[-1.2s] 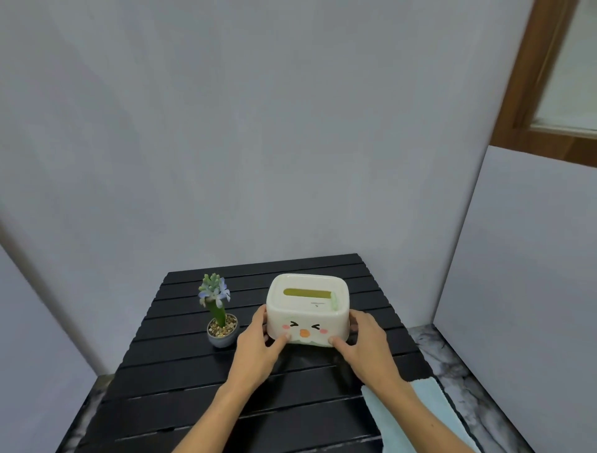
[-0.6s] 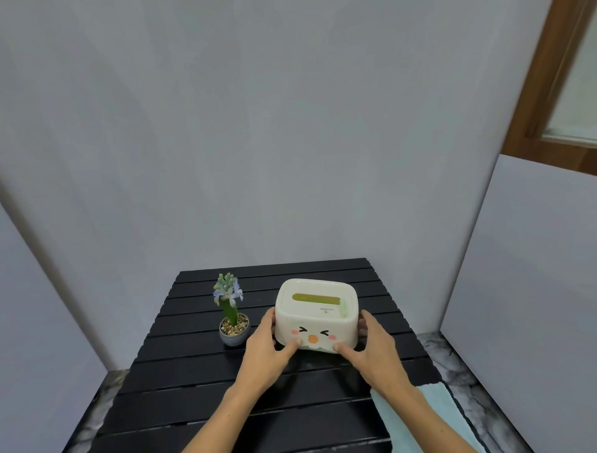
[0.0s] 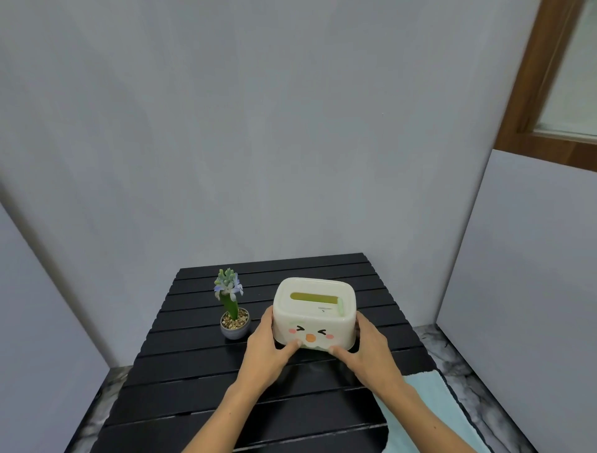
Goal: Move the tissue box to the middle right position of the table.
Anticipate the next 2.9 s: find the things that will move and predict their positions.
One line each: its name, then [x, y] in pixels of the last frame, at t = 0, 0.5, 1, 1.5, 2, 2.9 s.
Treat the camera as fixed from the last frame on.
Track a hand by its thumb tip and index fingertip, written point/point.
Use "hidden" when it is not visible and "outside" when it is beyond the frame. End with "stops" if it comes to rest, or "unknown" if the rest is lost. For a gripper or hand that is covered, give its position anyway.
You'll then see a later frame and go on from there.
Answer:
cream tissue box with cartoon face: [314, 313] [313, 321] [313, 322] [311, 323] [304, 308] [298, 300]
left hand: [303, 342]/[284, 304] [302, 355]/[282, 313] [300, 360]/[277, 318] [294, 363]/[273, 321] [283, 344]/[265, 310] [278, 334]/[262, 303]
right hand: [329, 349]/[344, 311] [330, 359]/[346, 321] [328, 362]/[352, 315] [324, 363]/[344, 307] [320, 343]/[331, 294] [313, 330]/[325, 287]

